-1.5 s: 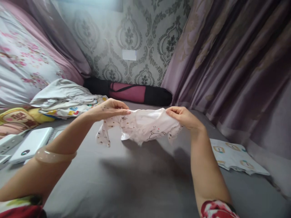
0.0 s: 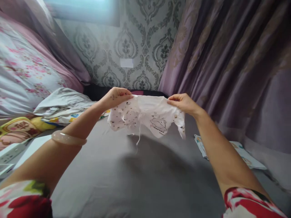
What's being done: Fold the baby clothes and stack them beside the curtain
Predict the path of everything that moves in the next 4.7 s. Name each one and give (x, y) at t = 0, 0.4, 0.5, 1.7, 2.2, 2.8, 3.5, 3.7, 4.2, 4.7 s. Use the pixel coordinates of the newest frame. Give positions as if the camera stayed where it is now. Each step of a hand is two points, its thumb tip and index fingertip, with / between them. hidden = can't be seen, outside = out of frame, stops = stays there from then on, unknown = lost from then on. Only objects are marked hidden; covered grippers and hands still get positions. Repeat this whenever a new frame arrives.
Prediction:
white baby shirt with cartoon print: (145, 115) (147, 117) (146, 117) (140, 169) (140, 161) (141, 143) (140, 137) (141, 137) (141, 133) (141, 133)
left hand: (134, 98)/(132, 100) (134, 96)/(132, 100) (134, 95)/(131, 99) (117, 120)/(115, 122) (131, 132)/(127, 135) (134, 122)/(131, 124) (137, 118)/(135, 120) (136, 118)/(134, 119) (155, 124)/(157, 123) (157, 125)/(158, 123)
right hand: (166, 102)/(166, 103) (165, 101)/(165, 104) (165, 101)/(165, 104) (175, 122)/(170, 123) (155, 135)/(156, 137) (153, 125)/(154, 125) (150, 119)/(150, 120) (150, 119)/(150, 119) (169, 135)/(171, 133) (176, 126)/(172, 125)

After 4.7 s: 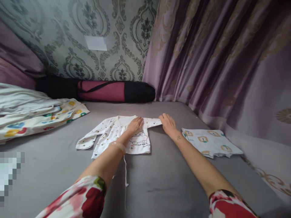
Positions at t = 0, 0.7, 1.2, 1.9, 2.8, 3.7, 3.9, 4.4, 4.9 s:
left hand: (143, 121)/(144, 119) (144, 126)/(143, 119) (146, 126)/(143, 119) (107, 118)/(109, 116) (104, 127)/(103, 128) (76, 126)/(71, 127) (72, 126)/(70, 127) (88, 129)/(90, 130) (114, 149)/(112, 145)
right hand: (163, 121)/(159, 120) (145, 123)/(145, 119) (151, 125)/(154, 121) (154, 121)/(152, 117) (111, 122)/(107, 119) (111, 125)/(104, 119) (111, 126)/(104, 121) (126, 120)/(122, 120) (120, 147)/(122, 141)

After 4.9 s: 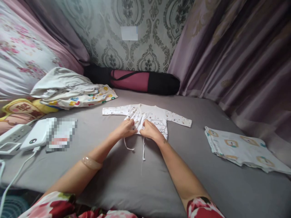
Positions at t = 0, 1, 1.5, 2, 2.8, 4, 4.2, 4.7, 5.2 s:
left hand: (136, 131)/(135, 127) (147, 127)/(149, 129) (142, 137)/(145, 139) (129, 128)/(127, 132) (128, 129)/(128, 127) (125, 132)/(126, 129) (122, 133)/(121, 133) (112, 113)/(110, 116) (147, 112)/(148, 113)
right hand: (141, 130)/(142, 126) (148, 119)/(146, 116) (142, 128)/(141, 130) (144, 110)/(143, 111) (146, 109)/(143, 108) (132, 113)/(136, 108) (132, 112)/(134, 107) (160, 116)/(158, 112) (159, 140)/(156, 139)

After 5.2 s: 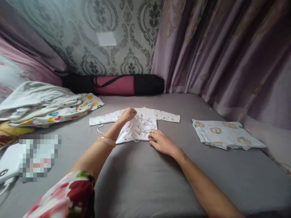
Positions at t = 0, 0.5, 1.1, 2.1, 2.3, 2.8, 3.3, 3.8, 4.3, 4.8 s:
left hand: (136, 115)/(137, 116) (140, 116)/(140, 116) (137, 113)/(138, 113) (134, 133)/(131, 135) (131, 132)/(129, 134) (136, 131)/(135, 129) (157, 140)/(156, 141) (159, 141)/(160, 141) (142, 131)/(137, 124) (117, 134)/(114, 138)
right hand: (151, 141)/(148, 140) (154, 139)/(153, 140) (156, 138)/(153, 141) (157, 138)/(157, 137) (158, 139)/(156, 137) (160, 128)/(157, 130) (158, 120)/(155, 121) (160, 118)/(156, 119) (141, 122)/(143, 116) (135, 128)/(137, 120)

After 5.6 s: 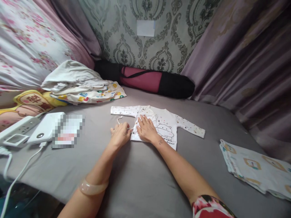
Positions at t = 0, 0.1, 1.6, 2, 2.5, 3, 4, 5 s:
left hand: (131, 130)/(129, 130) (128, 130)/(128, 131) (122, 111)/(121, 110) (141, 102)/(140, 105) (129, 124)/(127, 125) (116, 130)/(116, 131) (158, 129)/(157, 121) (175, 122)/(177, 119)
right hand: (137, 126)/(139, 118) (137, 126)/(139, 118) (136, 127)/(139, 118) (136, 127)/(139, 118) (136, 127)/(139, 117) (133, 130)/(137, 121) (160, 122)/(165, 117) (201, 128)/(202, 129)

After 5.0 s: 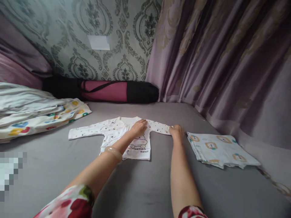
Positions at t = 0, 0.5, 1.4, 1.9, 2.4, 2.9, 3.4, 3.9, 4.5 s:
left hand: (146, 127)/(149, 124) (151, 130)/(148, 122) (133, 125)/(132, 119) (127, 130)/(124, 122) (127, 131)/(128, 125) (127, 131)/(128, 125) (125, 130)/(125, 124) (121, 130)/(122, 123) (118, 129)/(114, 120)
right hand: (171, 126)/(172, 127) (170, 116)/(169, 117) (147, 109)/(145, 111) (137, 119)/(136, 116) (137, 123)/(144, 118) (138, 123)/(143, 118) (129, 127)/(131, 120) (125, 127)/(127, 121) (116, 127)/(115, 120)

